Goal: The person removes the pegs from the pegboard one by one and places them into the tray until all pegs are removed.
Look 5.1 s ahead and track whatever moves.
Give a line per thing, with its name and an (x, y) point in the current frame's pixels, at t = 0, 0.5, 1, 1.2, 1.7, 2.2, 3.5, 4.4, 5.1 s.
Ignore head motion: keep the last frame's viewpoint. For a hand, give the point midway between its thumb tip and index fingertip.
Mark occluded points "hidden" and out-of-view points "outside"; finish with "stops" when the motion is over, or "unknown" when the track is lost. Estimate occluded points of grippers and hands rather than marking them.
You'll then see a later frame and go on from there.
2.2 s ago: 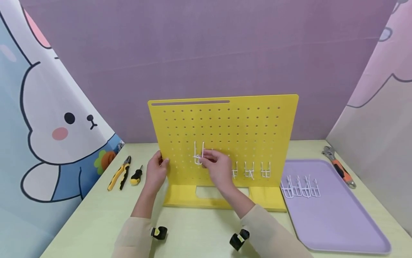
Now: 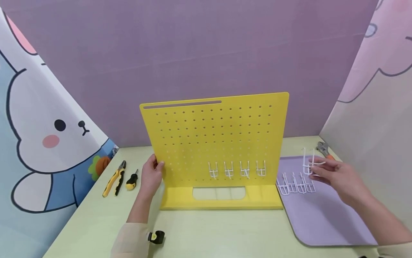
white wire peg hook: (309, 164) (322, 175) (321, 186) stops
white wire peg hook: (261, 169) (261, 169) (261, 169) (261, 169) (261, 169) (261, 169) (261, 170) (262, 170) (288, 178)
right hand: (310, 166) (322, 177) (324, 184) (324, 185) (329, 178) (306, 159) (263, 170) (265, 169) (291, 177)

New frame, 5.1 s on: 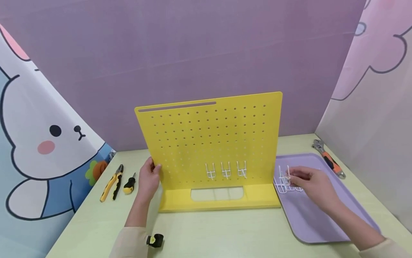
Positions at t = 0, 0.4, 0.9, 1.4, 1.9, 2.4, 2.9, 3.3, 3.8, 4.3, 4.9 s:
white wire peg hook: (284, 176) (307, 176) (329, 171) (329, 179) (326, 182) stops
right hand: (287, 175) (310, 175) (332, 171) (332, 178) (330, 178) (339, 161) (316, 147) (279, 156) (251, 171) (243, 172) (243, 169)

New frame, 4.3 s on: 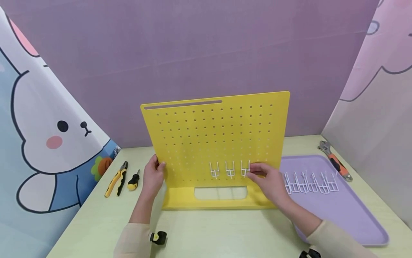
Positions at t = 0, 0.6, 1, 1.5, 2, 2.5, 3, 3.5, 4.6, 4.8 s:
white wire peg hook: (245, 169) (245, 169) (244, 170) (263, 176) (282, 187) (292, 200) (293, 204) stops
right hand: (247, 171) (247, 169) (247, 170) (265, 174) (285, 187) (293, 197) (294, 202) (299, 176) (234, 171) (231, 171)

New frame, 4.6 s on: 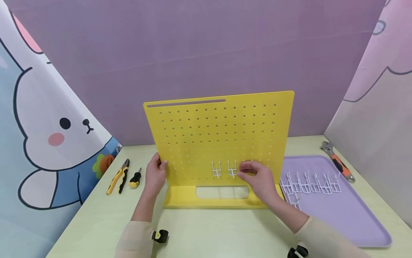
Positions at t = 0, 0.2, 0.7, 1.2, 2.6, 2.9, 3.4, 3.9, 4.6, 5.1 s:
white wire peg hook: (232, 169) (231, 169) (230, 170) (232, 170) (295, 178) (306, 184) (307, 197) (304, 203) stops
right hand: (237, 170) (233, 171) (232, 170) (233, 169) (300, 175) (310, 183) (311, 196) (307, 201) (297, 168) (247, 170)

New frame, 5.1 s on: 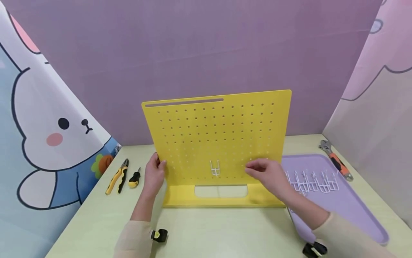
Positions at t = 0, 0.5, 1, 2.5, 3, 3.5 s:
white wire peg hook: (215, 169) (215, 169) (214, 169) (241, 171) (282, 171) hidden
right hand: (245, 169) (220, 173) (215, 172) (242, 170) (285, 170) unknown

